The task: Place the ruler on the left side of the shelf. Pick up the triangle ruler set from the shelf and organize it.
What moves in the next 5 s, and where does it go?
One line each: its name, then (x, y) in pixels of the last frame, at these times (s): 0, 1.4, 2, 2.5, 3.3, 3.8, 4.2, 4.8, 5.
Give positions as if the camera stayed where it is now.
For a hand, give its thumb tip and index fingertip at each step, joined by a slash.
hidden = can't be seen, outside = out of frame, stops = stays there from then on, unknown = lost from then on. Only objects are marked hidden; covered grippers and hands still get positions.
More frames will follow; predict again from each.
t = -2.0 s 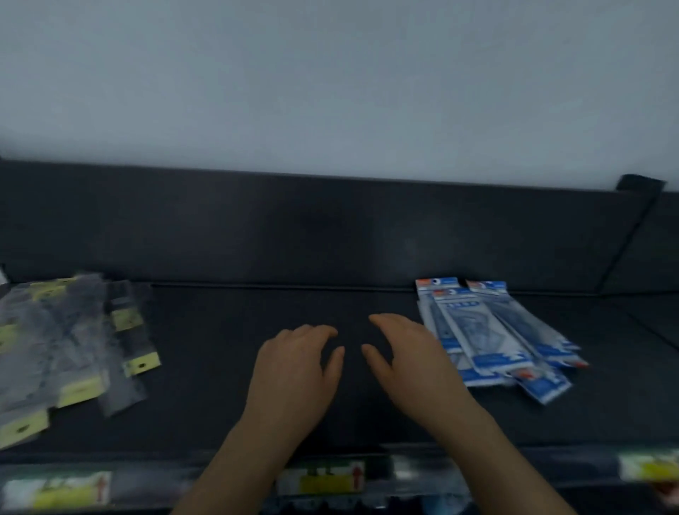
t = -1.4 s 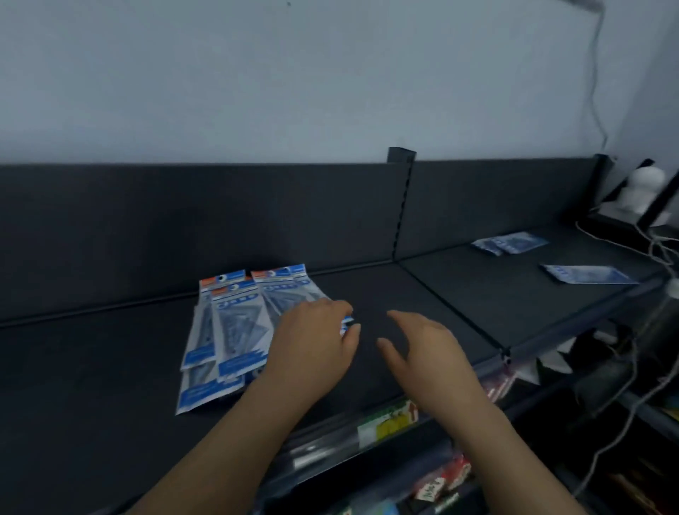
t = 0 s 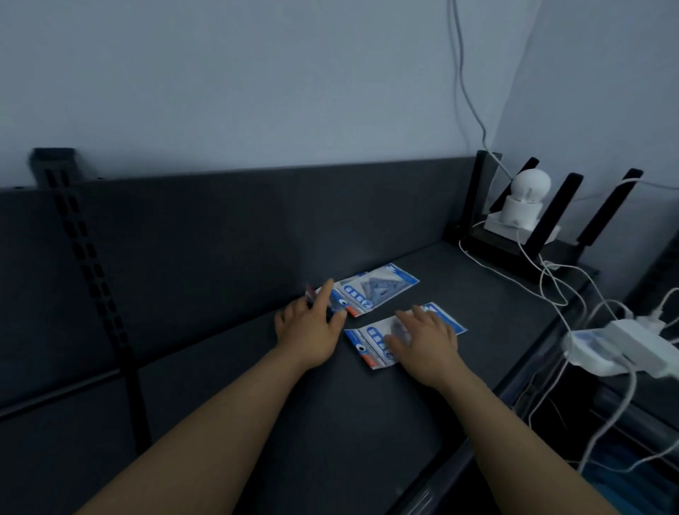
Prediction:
blue triangle ruler set packs: (366, 291) (350, 346) (330, 364) (216, 381) outside outside outside hidden hidden
blue triangle ruler set pack: (405, 334) (382, 382) (331, 391) (148, 448) outside outside hidden hidden hidden
left hand: (342, 308)/(327, 277) (322, 373)/(313, 362) (333, 395)/(310, 373) (180, 393)/(159, 388) outside unknown
right hand: (387, 332)/(395, 308) (371, 374)/(379, 324) (339, 368)/(357, 339) (221, 370)/(222, 353) outside unknown

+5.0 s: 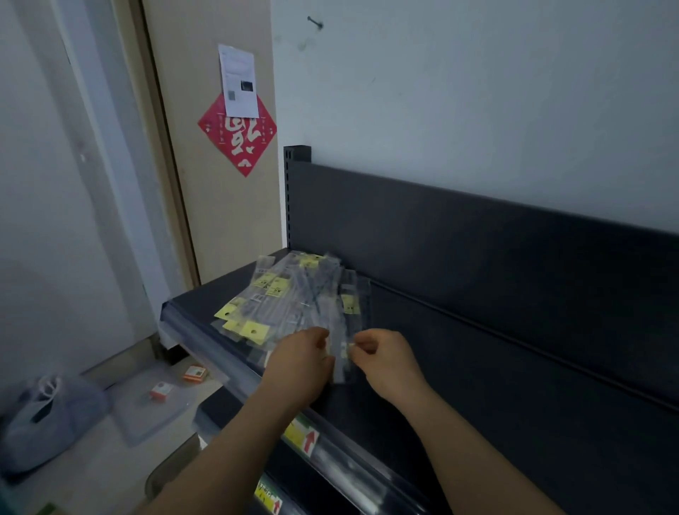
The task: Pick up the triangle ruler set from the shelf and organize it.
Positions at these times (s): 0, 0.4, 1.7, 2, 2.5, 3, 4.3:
bundle of plain clear rulers: (334, 324) (349, 328) (295, 327) (291, 329) (285, 313) (281, 321) (282, 320)
left hand: (331, 352)/(325, 329) (348, 323)/(342, 318) (278, 300)/(279, 283) (275, 295)/(276, 281) (265, 288)/(270, 276) (271, 295)/(279, 284) (270, 289)/(271, 278)
right hand: (349, 346)/(354, 333) (347, 324)/(344, 336) (336, 300)/(340, 304) (309, 307)/(310, 307) (286, 342)/(289, 324) (313, 312)/(328, 305) (329, 299)/(333, 304)

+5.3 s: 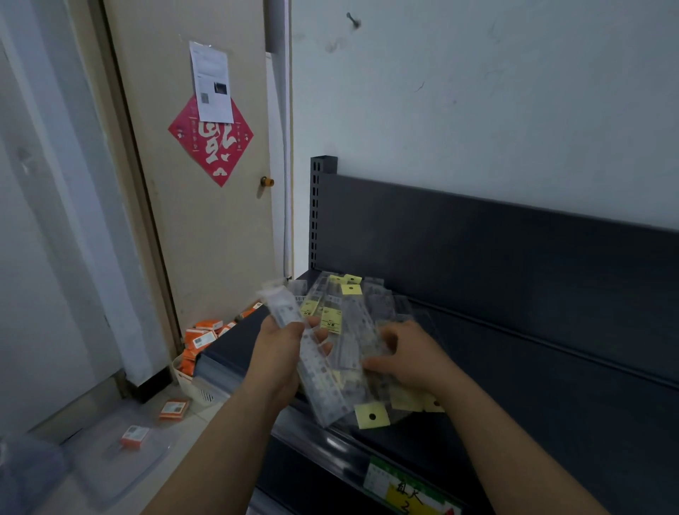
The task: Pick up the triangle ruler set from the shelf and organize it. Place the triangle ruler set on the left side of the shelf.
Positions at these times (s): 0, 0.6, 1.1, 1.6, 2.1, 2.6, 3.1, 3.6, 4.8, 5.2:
bundle of plain clear rulers: (306, 356) (346, 350) (366, 368) (347, 347) (358, 341) (338, 349) (340, 334) (368, 350) (345, 361) (369, 359)
left hand: (308, 329)/(309, 314) (364, 323)/(363, 309) (397, 349)/(391, 333) (372, 322)/(366, 314) (371, 308)/(368, 307) (344, 333)/(346, 320) (351, 300)/(347, 297) (374, 299)/(377, 306) (374, 333)/(367, 329) (401, 342)/(394, 333)
right hand: (361, 361)/(376, 352) (375, 337)/(375, 343) (421, 293)/(421, 288) (443, 314)/(446, 290) (405, 326)/(400, 325) (382, 349)/(400, 342) (416, 335)/(407, 338) (446, 312)/(446, 308) (413, 321)/(411, 324) (447, 301)/(449, 303)

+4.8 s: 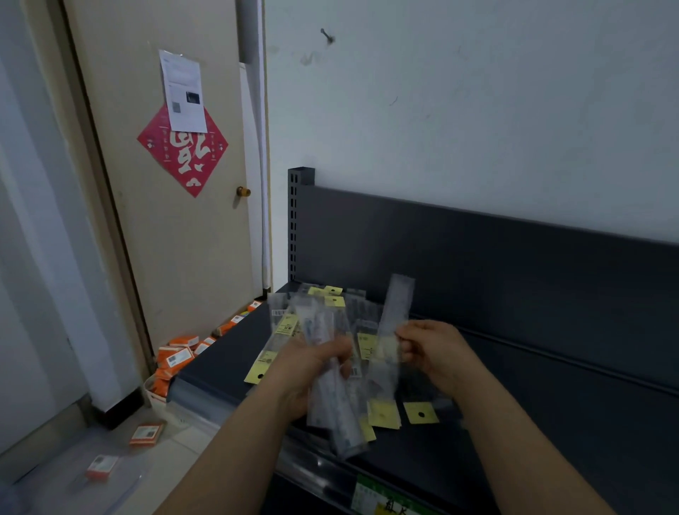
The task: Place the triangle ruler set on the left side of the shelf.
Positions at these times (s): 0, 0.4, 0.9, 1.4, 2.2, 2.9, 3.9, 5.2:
bundle of plain clear rulers: (329, 377) (350, 373) (336, 359) (337, 369) (374, 373) (378, 352) (542, 414) (577, 385)
left hand: (357, 346)/(350, 342) (385, 355)/(377, 346) (354, 313)/(350, 317) (363, 323)/(358, 333) (412, 351)/(406, 344) (406, 319)/(398, 318) (522, 409)/(507, 379) (583, 370)/(576, 344)
right hand: (395, 332)/(393, 335) (428, 311)/(430, 312) (423, 333)/(427, 327) (408, 381)/(433, 378) (418, 327)/(418, 350) (431, 363)/(428, 361) (624, 466)/(616, 436) (651, 402)/(624, 376)

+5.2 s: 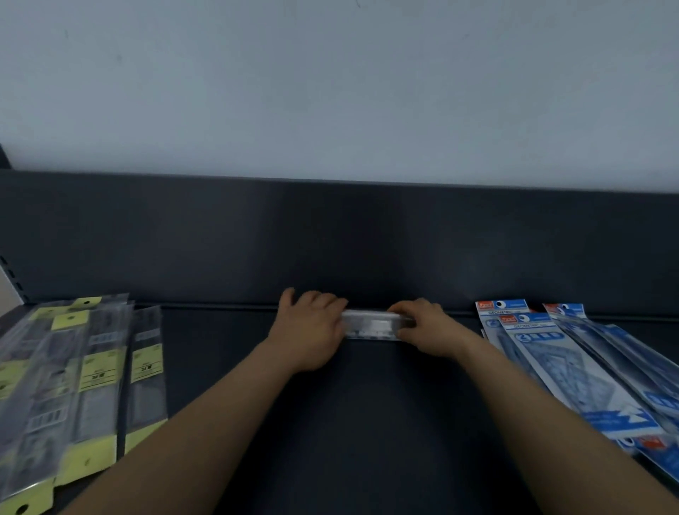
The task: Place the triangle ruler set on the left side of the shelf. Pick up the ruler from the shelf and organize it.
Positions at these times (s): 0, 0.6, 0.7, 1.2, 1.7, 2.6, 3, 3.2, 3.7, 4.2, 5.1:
bundle of plain clear rulers: (371, 325) (358, 344) (360, 348) (360, 356) (374, 357) stops
bunch of yellow-tagged clear rulers: hidden hidden hidden hidden hidden (92, 372) (123, 366) (149, 358) (100, 351) (32, 365) outside
clear ruler with yellow tag: hidden hidden hidden hidden hidden hidden outside outside outside outside (13, 388)
left hand: (343, 319)/(344, 294) (361, 374)/(348, 328) (359, 380)/(348, 334) (358, 411)/(340, 355) (234, 367)/(233, 354) outside outside outside outside outside outside
right hand: (398, 330)/(384, 312) (383, 382)/(390, 326) (385, 390)/(393, 331) (398, 418)/(396, 353) (293, 380)/(290, 349) (85, 376)/(97, 354) (120, 357)/(129, 345) (140, 349)/(155, 333) (108, 348)/(94, 334) (66, 341)/(35, 338) (120, 384)/(126, 374)

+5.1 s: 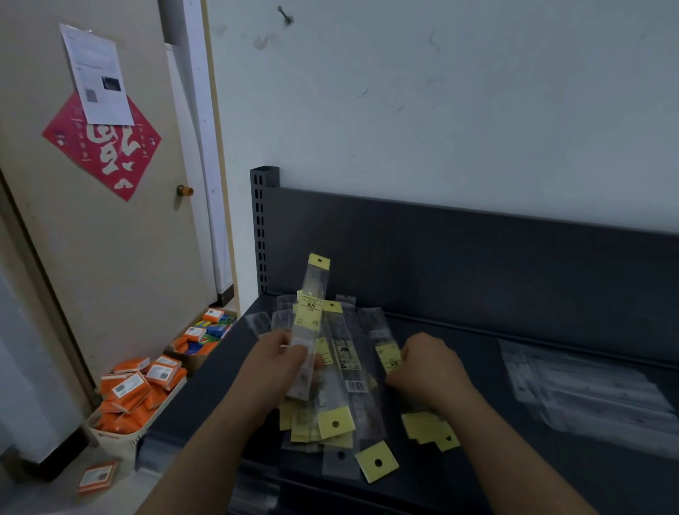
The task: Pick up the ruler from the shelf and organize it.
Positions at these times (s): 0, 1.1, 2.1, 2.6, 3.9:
bunch of yellow-tagged clear rulers: (308, 324) (324, 277) (337, 322) (381, 331) (282, 303)
clear ruler with yellow tag: (395, 366) (391, 316) hidden hidden hidden
clear ruler with yellow tag: (419, 393) (419, 393) (421, 388) (432, 326) hidden
left hand: (302, 345)/(310, 346) (332, 313)/(338, 315) (335, 334)/(348, 338) (402, 377)/(395, 364) (291, 327)/(302, 339)
right hand: (388, 376)/(407, 369) (419, 326)/(430, 329) (409, 397)/(437, 385) (416, 341)/(412, 338) (344, 373)/(363, 364)

